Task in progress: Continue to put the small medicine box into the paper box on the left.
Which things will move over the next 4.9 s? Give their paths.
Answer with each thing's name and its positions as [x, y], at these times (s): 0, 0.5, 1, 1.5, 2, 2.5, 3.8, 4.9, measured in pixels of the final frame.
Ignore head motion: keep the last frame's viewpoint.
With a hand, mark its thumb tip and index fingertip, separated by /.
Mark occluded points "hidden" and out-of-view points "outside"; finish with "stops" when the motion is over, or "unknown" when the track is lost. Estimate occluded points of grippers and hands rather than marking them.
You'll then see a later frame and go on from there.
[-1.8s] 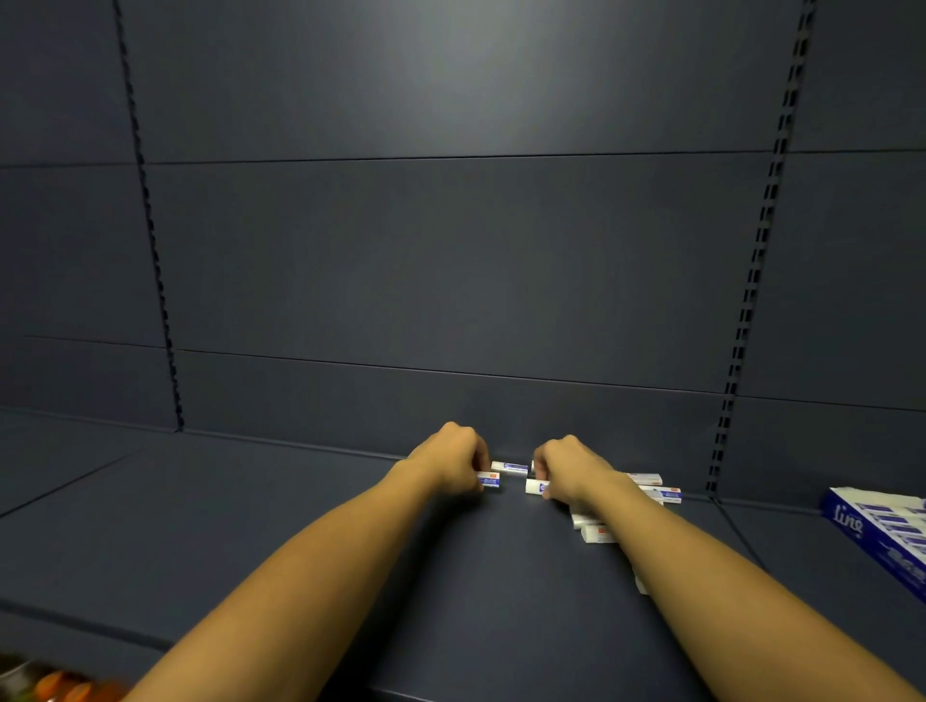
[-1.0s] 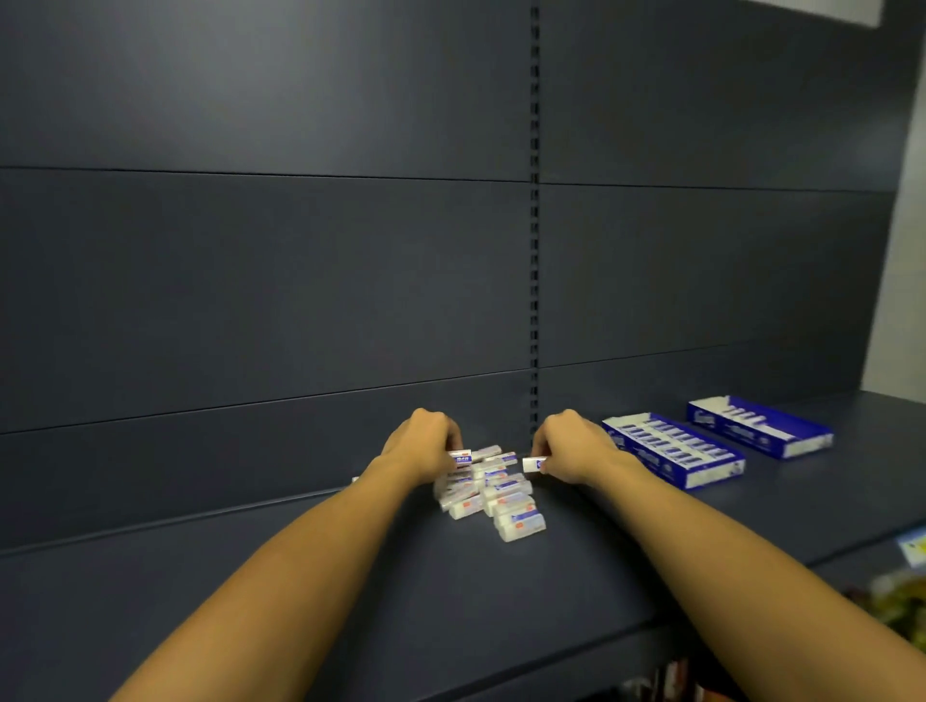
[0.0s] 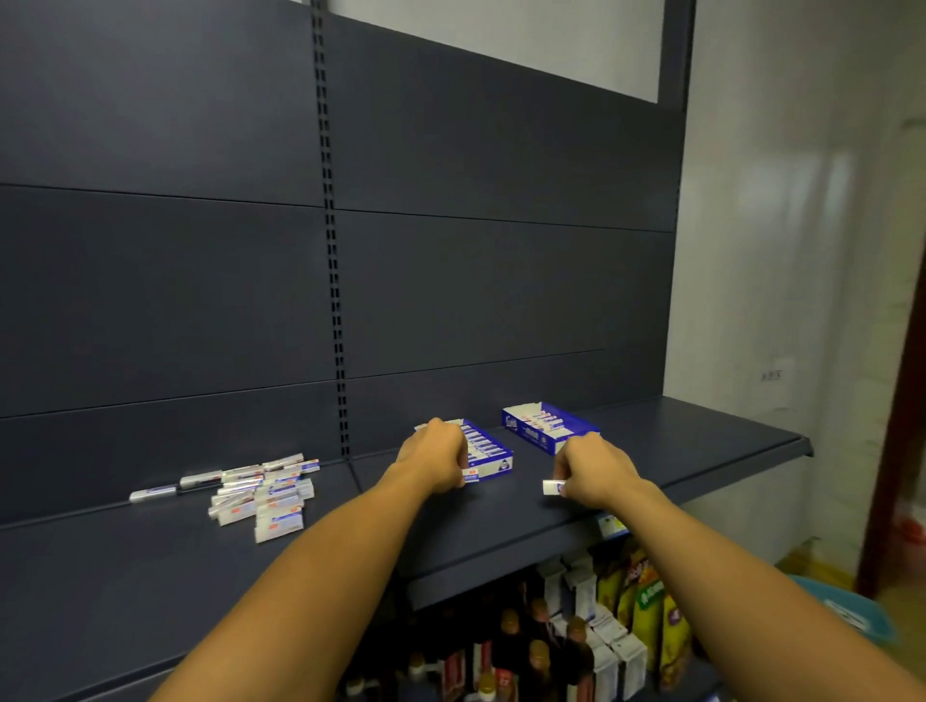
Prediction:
small white and blue medicine box: [469, 475] [533, 455] [539, 420] [544, 409] [544, 417] [543, 418] [539, 435] [542, 435]
small white and blue medicine box: [554, 488] [618, 475] [597, 424] [569, 412] [555, 412] [553, 414] [555, 425] [553, 432]
left hand: [460, 481]/[458, 461] [521, 454]/[523, 449] [530, 420]/[532, 415] [537, 407]/[540, 404] [540, 417]/[539, 412] [537, 419]/[538, 416] [532, 430]/[531, 424] [533, 427]/[531, 423]
right hand: [561, 486]/[559, 483] [624, 472]/[623, 468] [600, 424]/[600, 419] [574, 415]/[567, 408] [558, 411]/[553, 409] [558, 412]/[554, 410] [557, 422]/[552, 421] [555, 422]/[550, 420]

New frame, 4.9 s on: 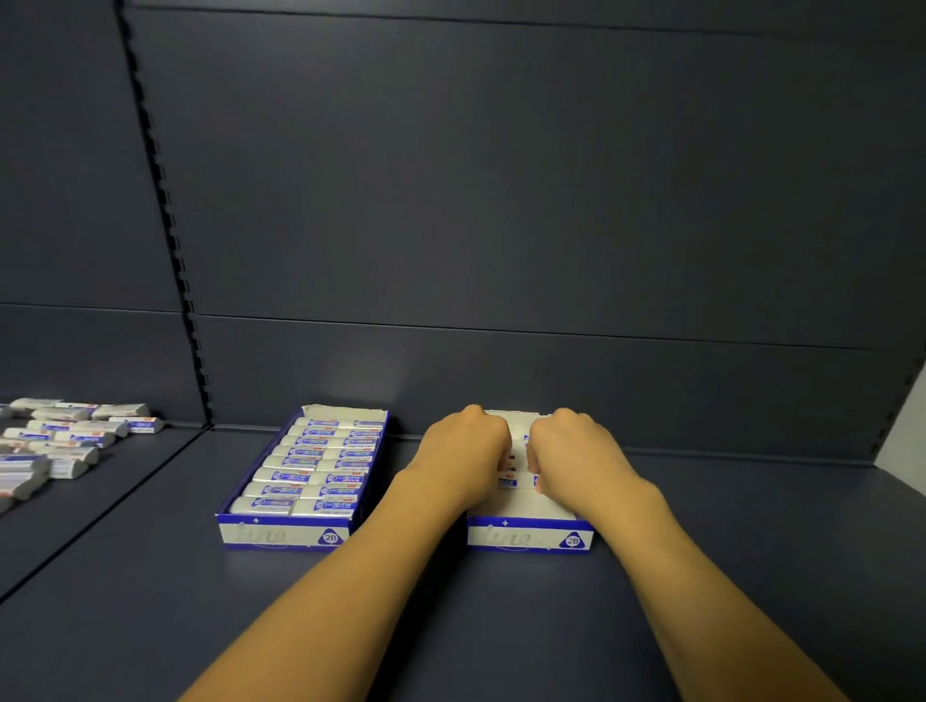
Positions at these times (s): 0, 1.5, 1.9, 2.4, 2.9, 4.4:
left hand: [490, 461]/[497, 450] outside outside outside outside [6, 425]/[29, 427]
right hand: [541, 462]/[536, 456] [257, 499]/[248, 479] [4, 560]/[28, 525] outside outside/[3, 436] [82, 421]/[71, 414]

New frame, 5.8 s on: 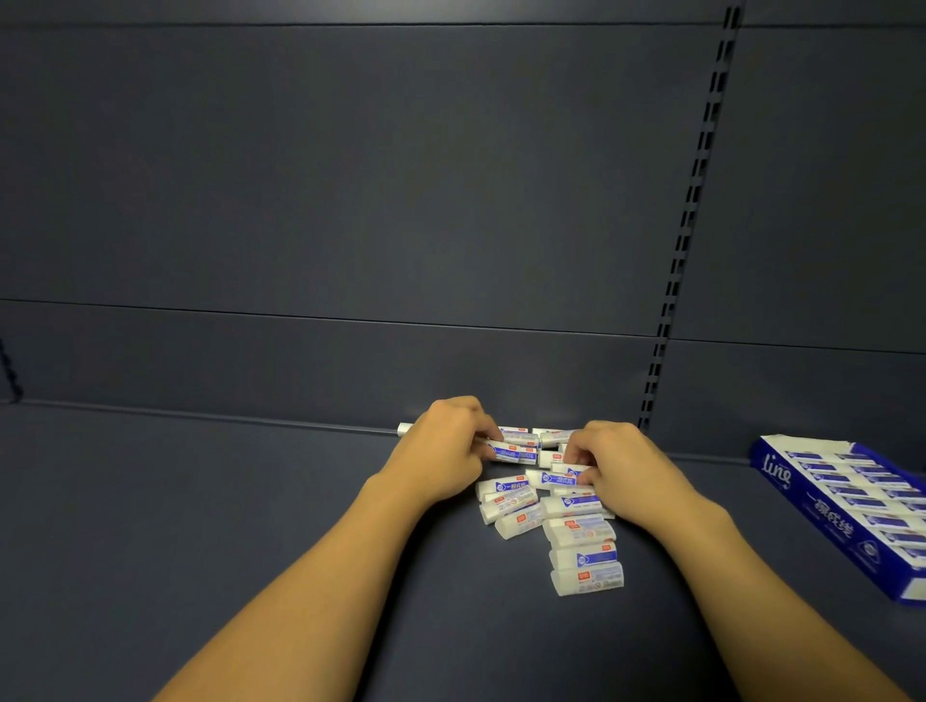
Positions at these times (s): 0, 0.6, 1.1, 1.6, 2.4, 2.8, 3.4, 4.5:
small white and blue medicine box: [511, 453] [514, 443] [626, 479] [783, 540] outside outside outside outside
small white and blue medicine box: [554, 479] [599, 462] [769, 530] outside outside outside outside outside
left hand: [485, 443]/[500, 436] [497, 441]/[515, 436] [596, 465]/[613, 466] [730, 519]/[750, 521] outside outside outside outside
right hand: [585, 474]/[568, 465] [620, 467]/[597, 457] [800, 539]/[771, 529] outside outside outside outside outside

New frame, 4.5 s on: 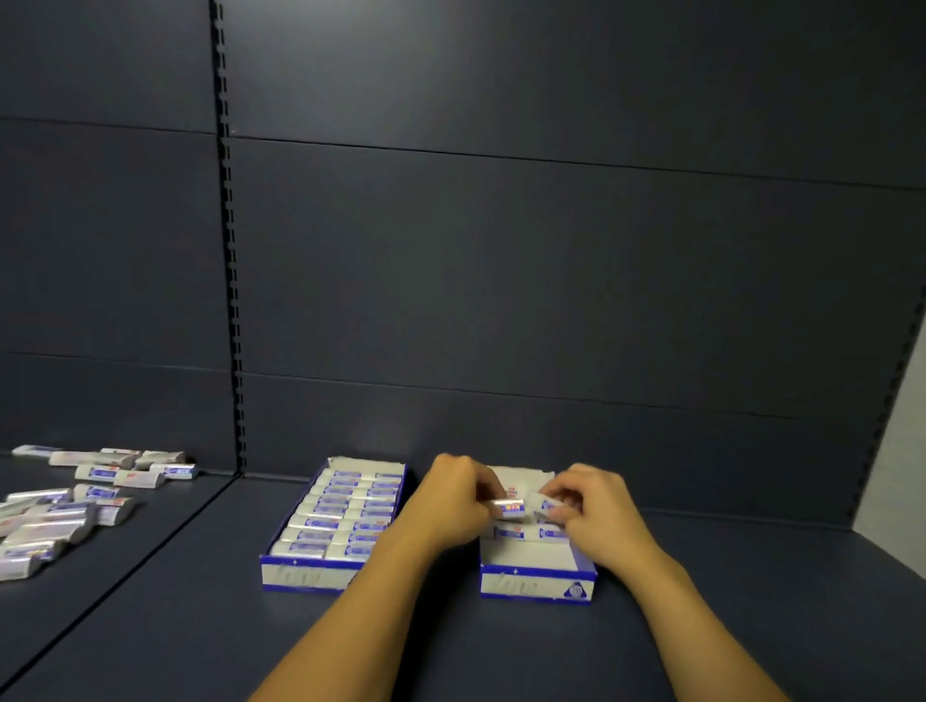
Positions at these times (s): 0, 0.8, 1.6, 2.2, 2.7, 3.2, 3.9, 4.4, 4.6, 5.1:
small white and blue medicine box: [506, 508] [515, 532] [515, 540] [514, 540] [516, 539] [523, 547] hidden hidden hidden hidden
small white and blue medicine box: [547, 505] [547, 517] [543, 526] [544, 540] [546, 542] [571, 552] hidden hidden hidden hidden
left hand: [496, 511]/[503, 499] [498, 518]/[512, 510] [505, 528]/[511, 516] [503, 529]/[515, 515] [499, 531]/[511, 521] [427, 483]/[435, 473] outside/[33, 551] outside outside outside
right hand: [552, 510]/[540, 496] [551, 514]/[532, 500] [550, 523]/[533, 512] [559, 536]/[540, 533] [554, 534]/[536, 524] [512, 490]/[502, 469] [212, 541]/[175, 481] outside outside [11, 526]/[16, 472]

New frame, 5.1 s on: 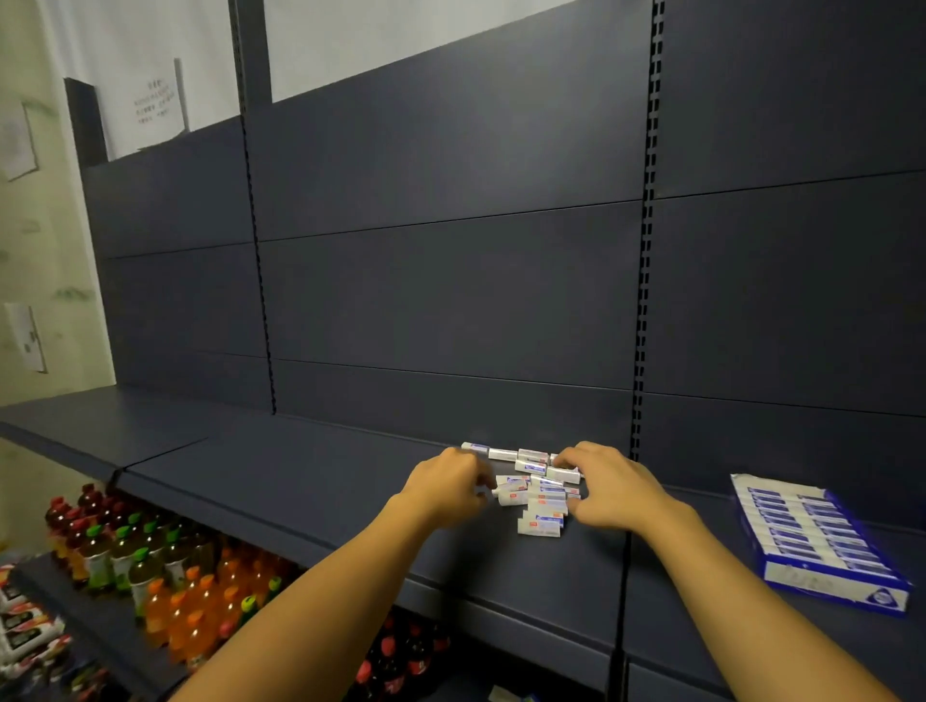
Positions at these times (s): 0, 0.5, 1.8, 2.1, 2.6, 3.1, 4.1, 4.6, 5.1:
small white and blue medicine box: hidden [512, 483] [507, 482] [507, 470] [555, 467] [644, 510] outside outside outside
small white and blue medicine box: hidden [548, 489] [544, 488] [548, 483] [599, 490] [697, 541] outside outside outside
left hand: [481, 489]/[493, 477] [502, 482]/[507, 474] [493, 482]/[497, 475] [497, 478]/[503, 460] [545, 479]/[553, 463] [631, 515]/[643, 506] outside outside outside
right hand: [567, 497]/[549, 459] [563, 498]/[544, 468] [560, 494]/[550, 485] [564, 493]/[554, 479] [605, 501]/[600, 489] [705, 558]/[702, 543] outside outside outside

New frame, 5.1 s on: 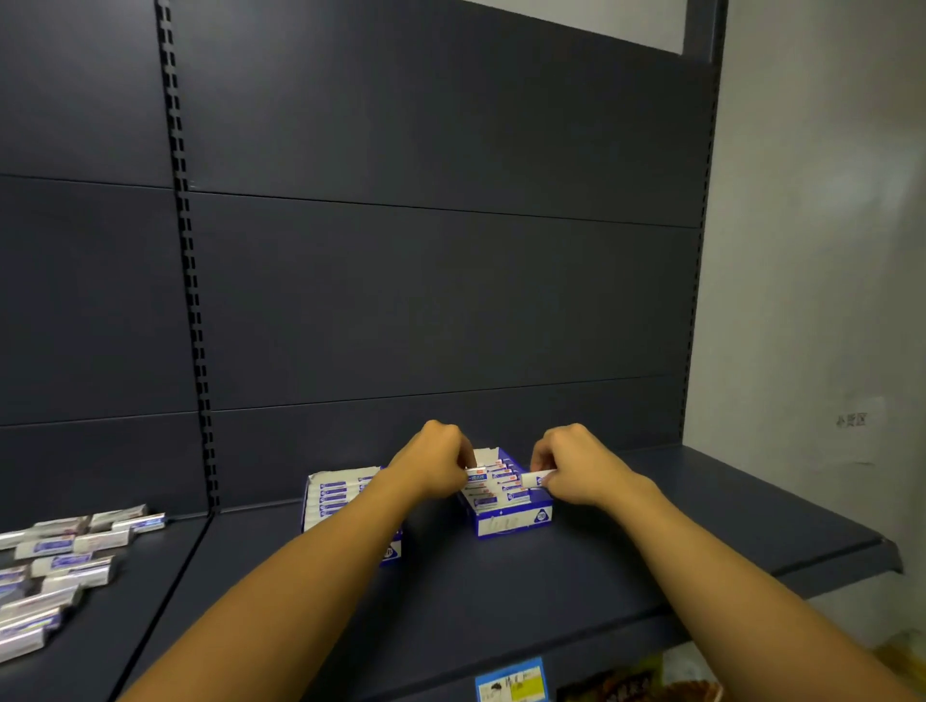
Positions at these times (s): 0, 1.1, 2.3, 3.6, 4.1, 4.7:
small white and blue medicine box: [475, 473] [488, 500] [490, 507] hidden hidden hidden
small white and blue medicine box: [537, 479] [513, 495] [513, 502] hidden hidden hidden
left hand: [461, 471]/[471, 462] [481, 497]/[483, 485] [486, 500]/[488, 489] [355, 531]/[360, 532] [165, 658]/[172, 664] outside
right hand: [544, 481]/[534, 475] [525, 488]/[512, 492] [525, 492]/[515, 498] [417, 521]/[399, 517] [327, 588]/[303, 580] [206, 684]/[182, 673]

